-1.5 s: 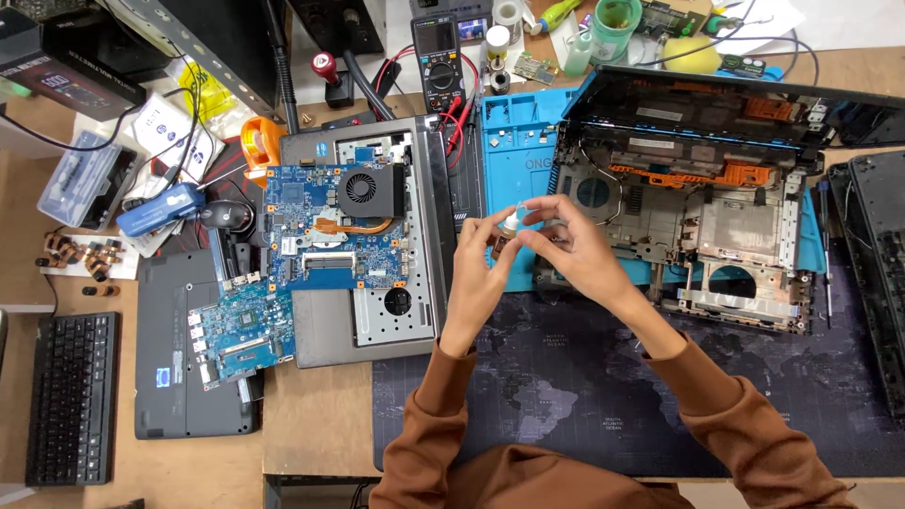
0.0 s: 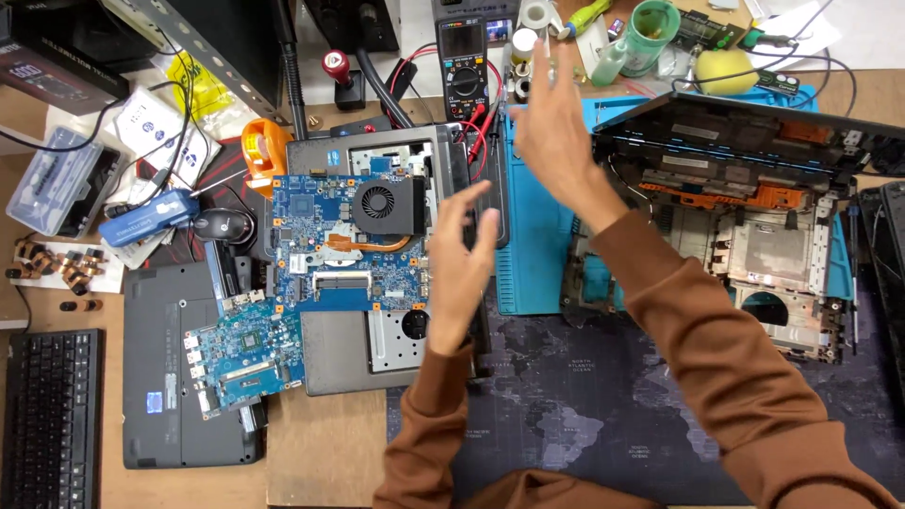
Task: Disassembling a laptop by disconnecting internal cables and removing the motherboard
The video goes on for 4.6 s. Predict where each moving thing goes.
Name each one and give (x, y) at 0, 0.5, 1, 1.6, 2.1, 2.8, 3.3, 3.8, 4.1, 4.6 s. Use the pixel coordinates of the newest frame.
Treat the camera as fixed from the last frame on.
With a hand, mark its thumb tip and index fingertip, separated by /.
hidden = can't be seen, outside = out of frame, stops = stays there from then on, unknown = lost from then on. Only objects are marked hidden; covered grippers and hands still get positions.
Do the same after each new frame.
blue motherboard with black fan and copper heat pipe: (349, 242) (350, 240) (345, 241) (534, 282) (627, 311) (629, 297) (638, 302) (643, 303) stops
left hand: (493, 213)/(488, 183) (299, 205)/(284, 192) (276, 210)/(259, 198) (455, 245)/(449, 233) (559, 262)/(550, 251) (566, 279)/(561, 278) (679, 315)/(679, 313) (684, 314)/(688, 322) (686, 311)/(693, 323) (694, 312)/(703, 323)
right hand: (525, 111)/(538, 45) (433, 208)/(426, 188) (429, 217)/(432, 191) (605, 233)/(619, 206) (712, 274)/(713, 263) (692, 309)/(701, 284) (691, 324)/(699, 299) stops

